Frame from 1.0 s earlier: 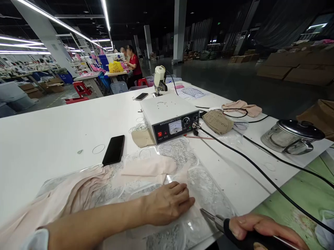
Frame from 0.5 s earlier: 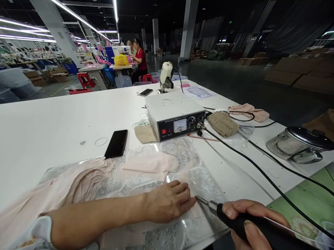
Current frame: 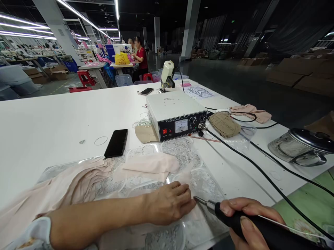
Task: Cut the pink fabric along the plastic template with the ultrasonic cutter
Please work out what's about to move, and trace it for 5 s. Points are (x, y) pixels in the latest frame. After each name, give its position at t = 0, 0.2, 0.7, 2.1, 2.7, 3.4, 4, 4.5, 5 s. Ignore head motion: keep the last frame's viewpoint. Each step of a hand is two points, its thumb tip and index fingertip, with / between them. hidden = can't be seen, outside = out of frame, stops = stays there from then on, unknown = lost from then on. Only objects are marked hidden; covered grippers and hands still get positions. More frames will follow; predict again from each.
black handheld ultrasonic cutter: (256, 226) (255, 224) (252, 214) (262, 217) (265, 213) (268, 218) (265, 212) stops
left hand: (188, 210)/(193, 204) (188, 209)/(193, 205) (188, 209)/(194, 202) (186, 220)/(192, 218) (184, 204)/(190, 200) (183, 199)/(191, 198) (183, 201)/(190, 200) (183, 200)/(190, 200) (186, 202)/(192, 196)
right hand: (243, 214)/(249, 216) (240, 208)/(246, 210) (233, 197)/(238, 200) (239, 198)/(243, 197) (249, 199)/(253, 194) (253, 204)/(256, 198) (247, 198)/(252, 191) (246, 195)/(249, 191) (250, 196)/(254, 193)

